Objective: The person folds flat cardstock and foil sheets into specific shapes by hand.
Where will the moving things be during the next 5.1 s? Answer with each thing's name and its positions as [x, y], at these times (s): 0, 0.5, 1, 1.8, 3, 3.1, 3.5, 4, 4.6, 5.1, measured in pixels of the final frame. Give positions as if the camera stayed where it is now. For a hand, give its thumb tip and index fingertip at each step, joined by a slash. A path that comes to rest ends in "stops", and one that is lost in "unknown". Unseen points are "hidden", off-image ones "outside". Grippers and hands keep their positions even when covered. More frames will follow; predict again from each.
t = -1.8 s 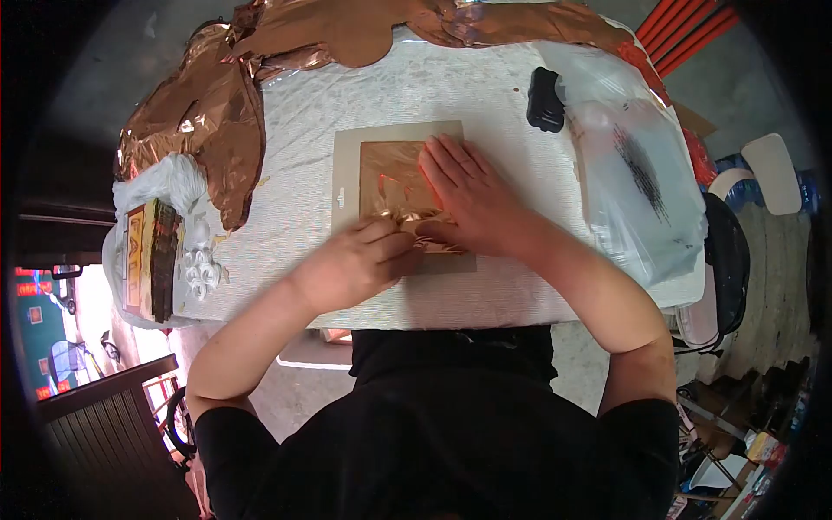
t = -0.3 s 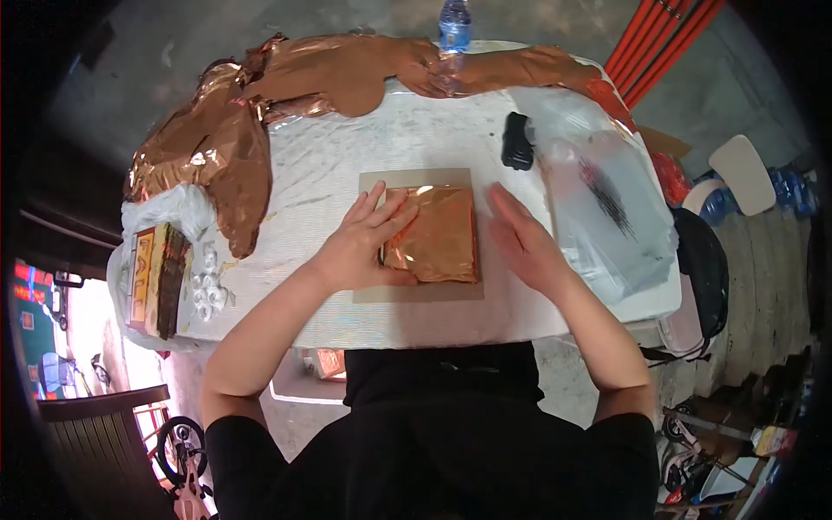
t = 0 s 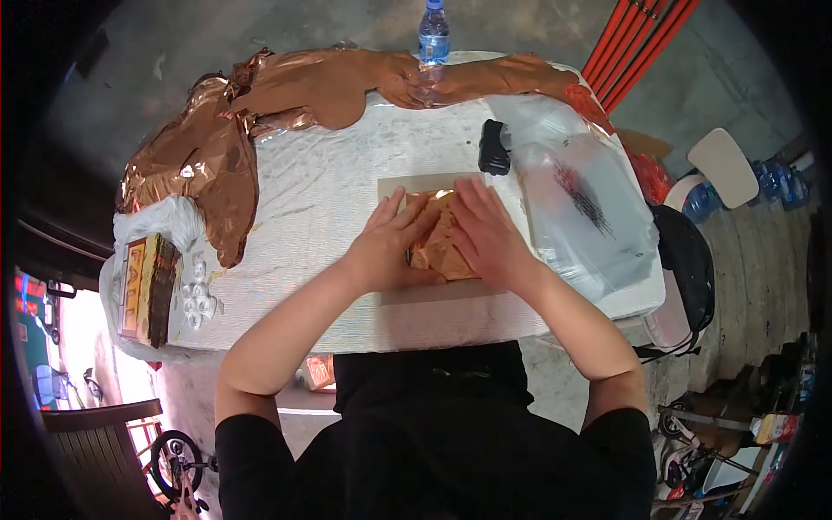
clear plastic bag with printed warning: hidden hidden [591, 208] [579, 203] [573, 203] [566, 193] [424, 152] [308, 270] [308, 274] [297, 268]
left hand: [434, 280]/[435, 209] [382, 258]/[375, 194] [536, 207]/[542, 202] [522, 200]/[519, 196] [592, 233]/[595, 230] [596, 225]/[600, 223] [332, 167]/[341, 137] [257, 285]/[258, 279] [296, 284]/[286, 251] [282, 280]/[281, 242]
right hand: [456, 230]/[454, 193] [437, 248]/[449, 198] [438, 242]/[444, 207] [436, 254]/[441, 222] [438, 245]/[444, 198] [440, 248]/[445, 202] [437, 250]/[445, 201] stops

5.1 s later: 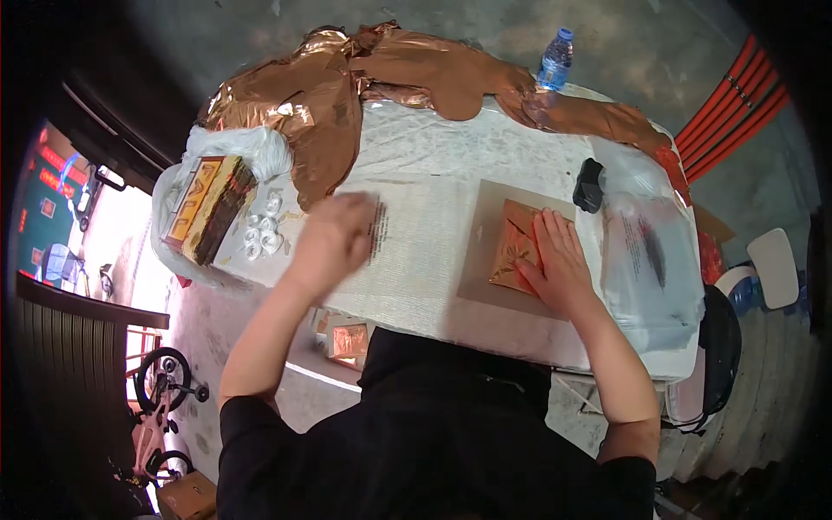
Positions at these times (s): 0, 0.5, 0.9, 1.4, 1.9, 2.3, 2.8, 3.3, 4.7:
folded copper foil sheet: [532, 251] [532, 251] [532, 251] [508, 251] [510, 250] [508, 252] stops
beige cardstock backing with hang slot: [520, 251] [520, 251] [520, 251] [497, 252] stops
clear plastic bag with printed warning: [390, 234] [390, 226] [397, 220] [386, 225] [385, 225] [397, 223] [412, 239] [421, 240] [423, 236]
left hand: [364, 242]/[376, 205] [449, 242]/[457, 220] [478, 216]/[471, 216] [449, 238]/[432, 240] [431, 238]/[422, 228] [438, 238]/[430, 236] [458, 246]/[450, 242] [466, 238]/[460, 238] [465, 285]/[473, 226]
right hand: [523, 262]/[541, 214] [522, 262]/[540, 214] [521, 263]/[540, 215] [493, 266]/[515, 214] [495, 266]/[512, 214] [492, 265]/[511, 215] [492, 267]/[513, 215] [488, 270]/[506, 220] [529, 309]/[545, 230]

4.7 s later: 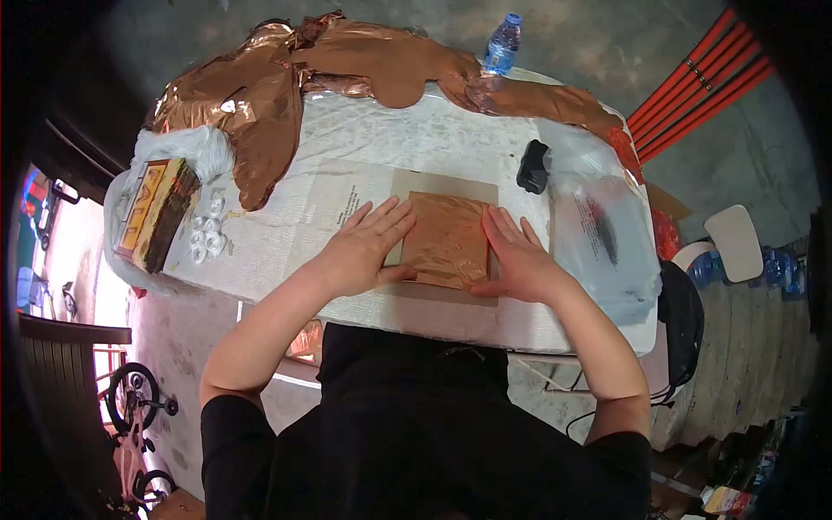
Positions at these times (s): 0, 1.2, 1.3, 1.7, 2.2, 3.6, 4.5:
folded copper foil sheet: [447, 240] [421, 236] [420, 236] [421, 238] [425, 237] [372, 229] [376, 226]
beige cardstock backing with hang slot: [441, 238] [417, 233] [416, 233] [418, 234] [420, 232] [369, 222] [369, 224]
left hand: [407, 273]/[413, 213] [401, 262]/[403, 199] [406, 262]/[406, 200] [413, 265]/[418, 199] [411, 272]/[417, 203] [420, 264]/[409, 193] [412, 276]/[394, 210]
right hand: [475, 293]/[488, 213] [463, 293]/[464, 210] [459, 295]/[464, 211] [461, 294]/[464, 210] [463, 289]/[468, 202] [408, 285]/[415, 200] [442, 223]/[441, 183]

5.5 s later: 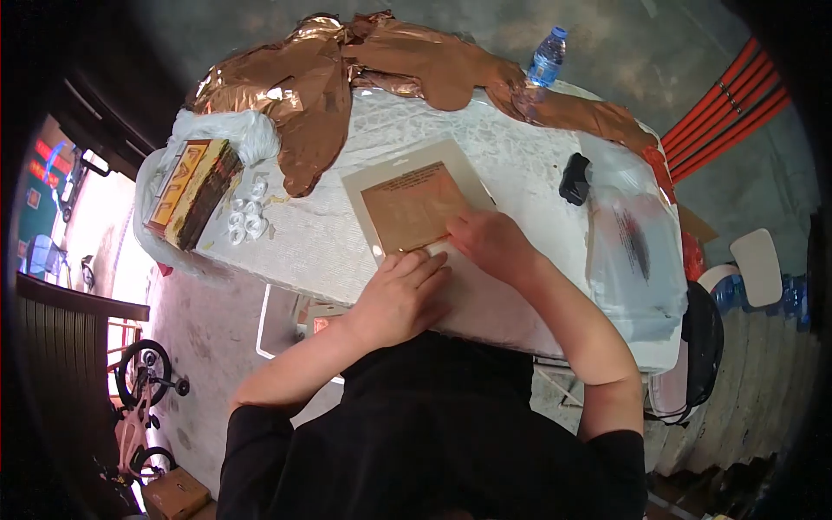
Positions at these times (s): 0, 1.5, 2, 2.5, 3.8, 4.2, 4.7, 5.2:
folded copper foil sheet: [419, 211] [419, 219] [418, 216] [414, 223] [438, 241] [438, 238] [436, 235] [437, 229]
beige cardstock backing with hang slot: [417, 204] [422, 213] [420, 210] [418, 214] [446, 235] [440, 232] [441, 229] [445, 223]
clear plastic bag with printed warning: [417, 204] [422, 213] [420, 210] [418, 214] [444, 233] [440, 230] [440, 228] [444, 223]
left hand: [438, 307]/[448, 269] [441, 326]/[445, 278] [423, 288]/[428, 260] [398, 182]/[385, 173] [434, 172]/[427, 167] [438, 259]/[443, 240] [438, 336]/[450, 306] [456, 290]/[469, 263]
right hand: [457, 240]/[461, 236] [451, 265]/[450, 260] [455, 258]/[452, 256] [455, 264]/[452, 261] [498, 164]/[506, 162] [488, 266]/[493, 255] [455, 285]/[460, 281] [545, 246]/[552, 244]

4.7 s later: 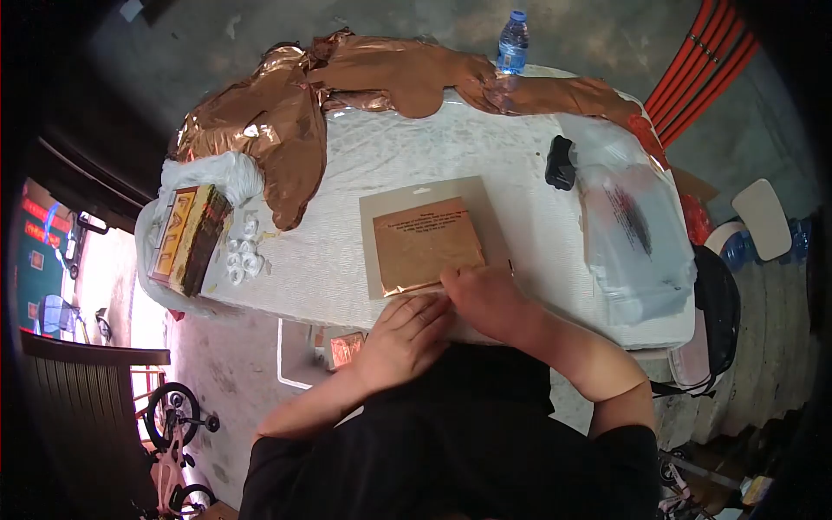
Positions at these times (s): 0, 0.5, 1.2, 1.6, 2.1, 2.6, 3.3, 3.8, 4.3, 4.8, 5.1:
folded copper foil sheet: [428, 244] [426, 239] [451, 226] [453, 228] [456, 229] [457, 230] [458, 230] [457, 229] [457, 229] [461, 228] [456, 255]
beige cardstock backing with hang slot: [432, 238] [433, 232] [457, 218] [458, 222] [457, 224] [459, 225] [459, 224] [460, 222] [460, 222] [463, 220] [459, 249]
clear plastic bag with printed warning: [430, 237] [432, 232] [456, 218] [457, 222] [457, 223] [459, 223] [459, 222] [460, 222] [460, 222] [463, 220] [459, 248]
left hand: [441, 346]/[447, 315] [450, 299]/[458, 271] [489, 263]/[492, 243] [484, 260]/[486, 249] [484, 254]/[482, 246] [482, 258]/[481, 249] [424, 257]/[435, 232] [426, 257]/[434, 232] [426, 258]/[437, 229] [423, 259]/[438, 231] [413, 295]/[431, 266]
right hand: [452, 293]/[456, 288] [535, 239]/[542, 236] [611, 158]/[611, 154] [619, 164]/[622, 161] [535, 267]/[546, 269] [526, 277]/[535, 268] [461, 306]/[454, 290] [434, 299]/[438, 288] [429, 299]/[430, 288] [680, 194]/[677, 209] [578, 326]/[593, 330]

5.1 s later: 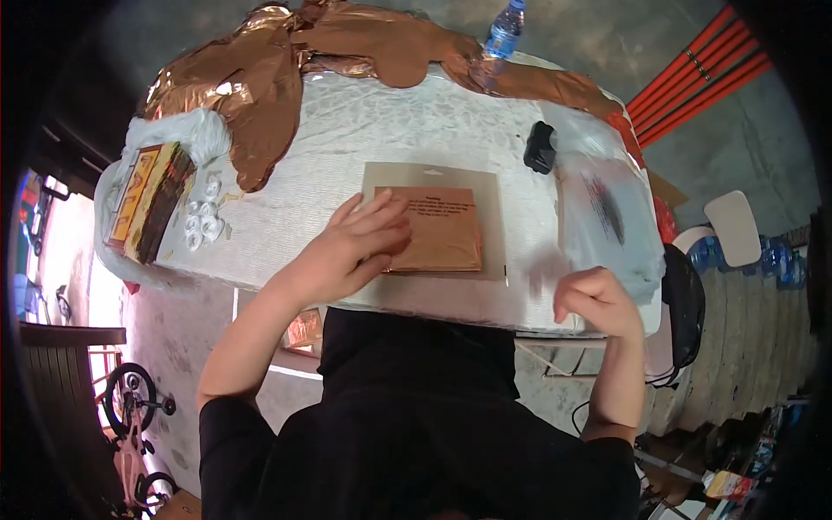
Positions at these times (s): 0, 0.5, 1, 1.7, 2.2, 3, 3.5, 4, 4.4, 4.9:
folded copper foil sheet: [428, 229] [426, 228] [421, 222] [421, 222] [423, 221] [422, 224] [417, 229] [390, 242] [373, 204] [234, 253]
beige cardstock backing with hang slot: [432, 222] [428, 221] [425, 217] [422, 215] [423, 215] [422, 216] [418, 220] [385, 227] [374, 186] [245, 234]
clear plastic bag with printed warning: [432, 221] [428, 220] [425, 215] [422, 214] [423, 214] [422, 215] [417, 218] [385, 227] [374, 186] [245, 234]
left hand: [383, 266]/[405, 236] [376, 304]/[377, 286] [371, 298]/[373, 284] [372, 303]/[381, 283] [374, 290]/[381, 278] [379, 248]/[370, 245] [353, 258]/[339, 243] [338, 309]/[330, 282] [300, 245]/[271, 202] [210, 280]/[219, 258]
right hand: [557, 306]/[571, 311] [483, 297]/[484, 290] [462, 284]/[462, 257] [463, 275]/[463, 257] [505, 297]/[499, 267] [488, 250]/[498, 250] [500, 240]/[505, 233] [481, 242]/[480, 231] [448, 222]/[444, 215] [352, 279]/[346, 266]

